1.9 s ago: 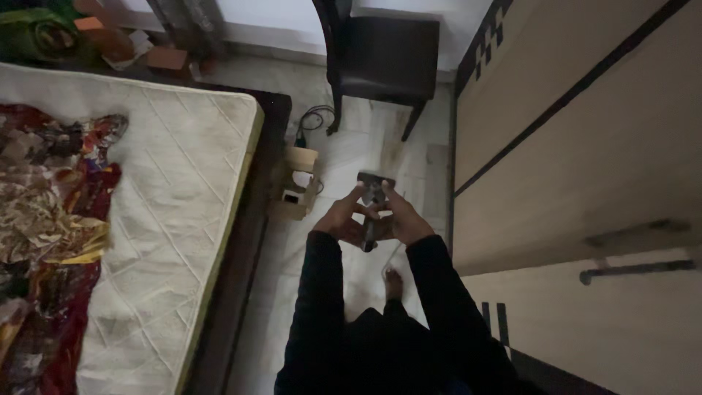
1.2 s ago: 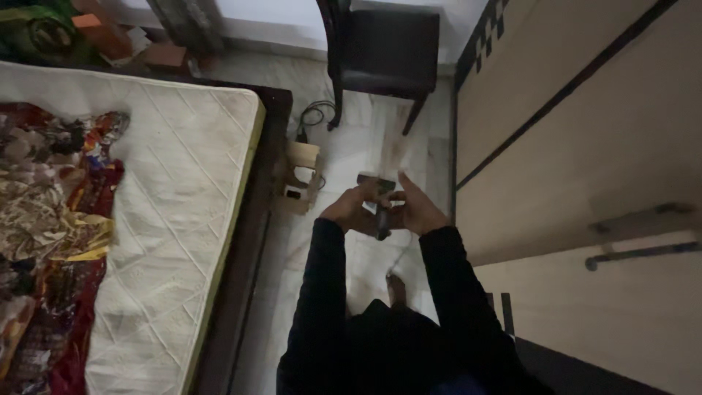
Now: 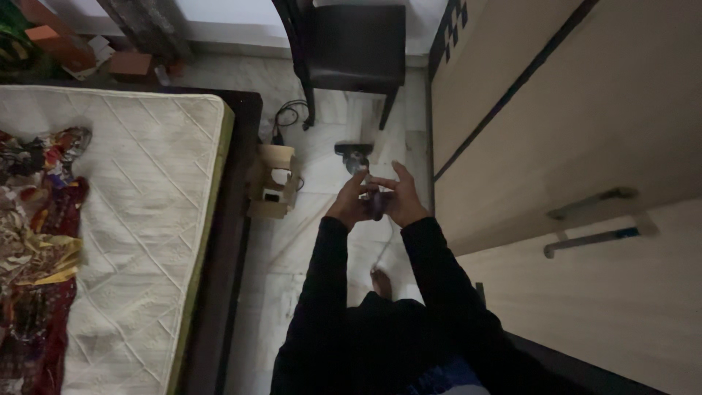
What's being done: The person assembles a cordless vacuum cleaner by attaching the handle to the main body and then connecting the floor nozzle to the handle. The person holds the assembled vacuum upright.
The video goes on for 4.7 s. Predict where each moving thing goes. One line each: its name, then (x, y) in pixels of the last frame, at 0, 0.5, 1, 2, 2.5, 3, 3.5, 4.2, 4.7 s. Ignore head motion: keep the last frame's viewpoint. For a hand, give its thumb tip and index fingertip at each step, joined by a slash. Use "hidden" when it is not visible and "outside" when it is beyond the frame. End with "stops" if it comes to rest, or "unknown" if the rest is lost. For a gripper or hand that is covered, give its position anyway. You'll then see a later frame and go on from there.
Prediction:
grey stick vacuum cleaner: (365, 178) (379, 185) (410, 176) (418, 128) (419, 114) (416, 111) (407, 102) (393, 99) (389, 104)
left hand: (363, 168)/(375, 184) (402, 165)/(423, 177) (442, 151)/(469, 166) (442, 117)/(471, 123) (441, 101)/(470, 102) (442, 99)/(469, 104) (436, 90)/(460, 95) (431, 90)/(458, 95) (421, 102)/(440, 108)
right hand: (399, 161)/(369, 179) (428, 156)/(408, 175) (496, 131)/(456, 161) (494, 90)/(463, 124) (488, 67)/(462, 102) (486, 71)/(462, 104) (474, 66)/(454, 91) (459, 79)/(449, 91) (460, 77)/(435, 109)

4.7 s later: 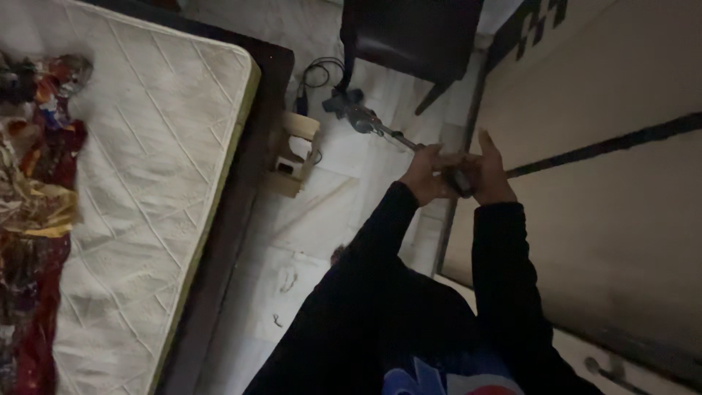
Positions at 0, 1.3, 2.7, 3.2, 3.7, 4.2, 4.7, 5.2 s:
grey stick vacuum cleaner: (397, 136) (454, 159) (399, 121) (386, 126) (388, 126) (368, 113) (367, 116) (367, 133)
left hand: (435, 143)/(455, 153) (519, 160)/(537, 166) (443, 121)/(460, 119) (421, 133)/(444, 132) (428, 133)/(444, 129) (391, 120)/(414, 116) (383, 120)/(418, 120) (394, 124)/(414, 133)
right hand: (487, 130)/(448, 155) (569, 119)/(527, 171) (454, 84)/(448, 106) (435, 98)/(427, 123) (439, 95)/(432, 108) (400, 104)/(401, 109) (414, 93)/(408, 119) (409, 110)/(398, 124)

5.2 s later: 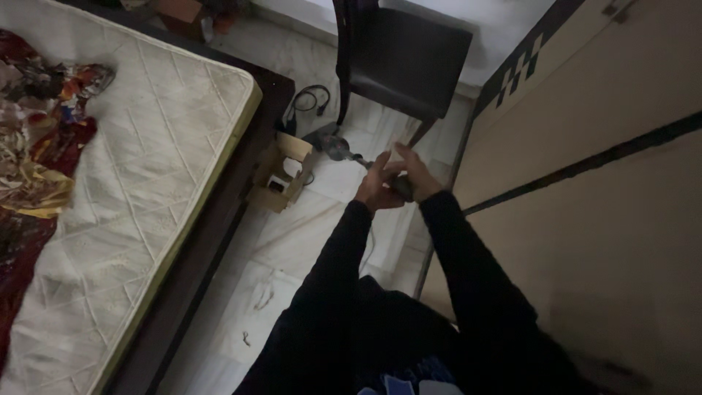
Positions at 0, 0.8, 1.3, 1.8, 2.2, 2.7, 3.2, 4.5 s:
grey stick vacuum cleaner: (360, 159) (356, 178) (331, 200) (327, 203) (324, 203) (320, 203) (323, 201) (329, 195)
left hand: (384, 153)/(405, 165) (372, 206)/(371, 190) (331, 233)/(339, 225) (303, 210)/(319, 230) (300, 208)/(316, 228) (294, 212)/(309, 231) (303, 216)/(319, 232) (304, 202)/(321, 223)
right hand: (398, 142)/(390, 155) (397, 188)/(376, 193) (351, 216)/(326, 225) (345, 222)/(326, 223) (343, 223)/(322, 221) (338, 227)/(318, 223) (343, 226)/(325, 225) (348, 220)/(326, 218)

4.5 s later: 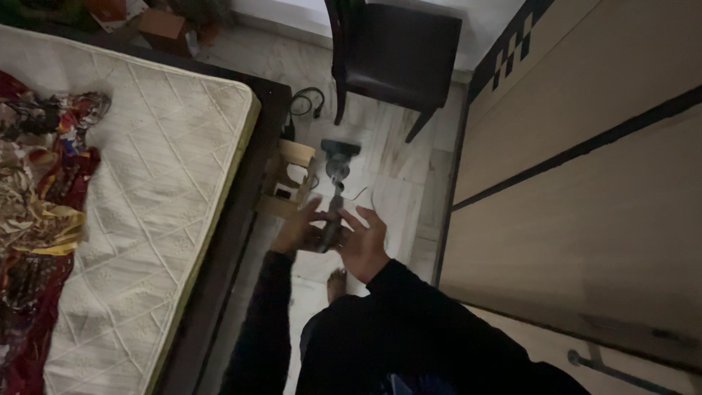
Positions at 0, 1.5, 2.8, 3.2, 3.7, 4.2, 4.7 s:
grey stick vacuum cleaner: (339, 188) (316, 183) (363, 167) (370, 160) (389, 147) (418, 133) (422, 137)
left hand: (315, 197)/(332, 217) (275, 179)/(287, 192) (339, 169)/(344, 173) (378, 185)/(386, 177) (391, 175)/(395, 162) (443, 161)/(449, 148) (446, 160)/(451, 171)
right hand: (361, 209)/(338, 210) (319, 201)/(293, 201) (383, 187)/(363, 188) (401, 173)/(386, 175) (422, 150)/(404, 160) (466, 132)/(460, 136) (462, 147)/(447, 161)

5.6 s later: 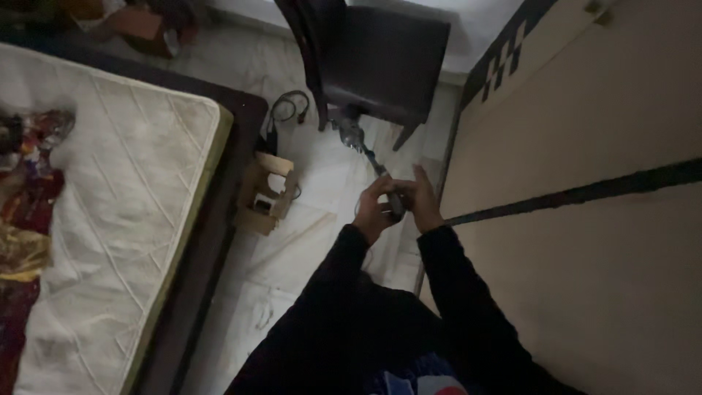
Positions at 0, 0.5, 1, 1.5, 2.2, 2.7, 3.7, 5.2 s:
grey stick vacuum cleaner: (371, 156) (381, 149) (387, 143) (401, 135) (406, 152) (402, 154) (398, 154) (414, 148)
left hand: (386, 182)/(393, 181) (393, 169)/(415, 191) (400, 171)/(417, 179) (423, 163)/(434, 171) (431, 198)/(437, 200) (417, 192)/(430, 199) (416, 193)/(426, 201) (465, 177)/(475, 185)
right hand: (419, 163)/(387, 181) (444, 166)/(406, 185) (452, 160)/(415, 181) (454, 155)/(426, 170) (446, 189)/(438, 187) (442, 179)/(423, 192) (437, 183)/(430, 184) (465, 181)/(462, 187)

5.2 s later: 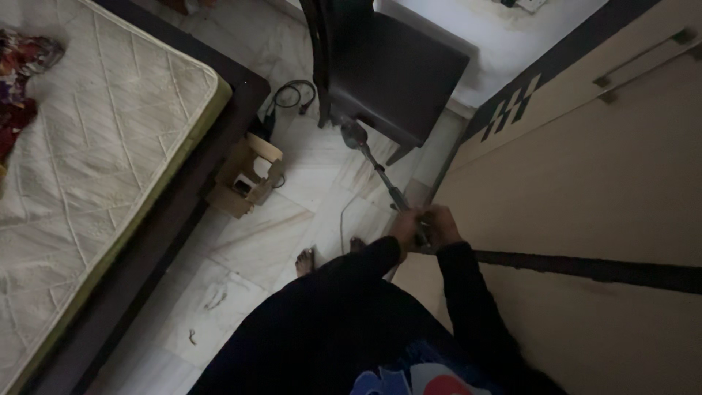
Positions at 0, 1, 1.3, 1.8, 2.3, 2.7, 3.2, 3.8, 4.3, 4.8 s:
grey stick vacuum cleaner: (380, 168) (363, 152) (364, 157) (355, 147) (355, 150) (345, 149) (331, 158) (319, 177) (310, 183) (316, 173)
left hand: (420, 208)/(429, 217) (365, 181)/(386, 194) (359, 180)/(390, 199) (330, 179)/(372, 187) (326, 186)/(365, 195) (317, 183)/(359, 193) (315, 196)/(346, 206) (313, 203)/(345, 220) (299, 206)/(330, 230) (318, 190)/(335, 209)
right hand: (422, 211)/(418, 215) (399, 185)/(389, 189) (394, 187)/(386, 191) (400, 158)/(368, 182) (400, 164)/(365, 190) (393, 162)/(358, 187) (373, 180)/(342, 201) (369, 196)/(346, 206) (322, 226)/(331, 206) (331, 216)/(334, 197)

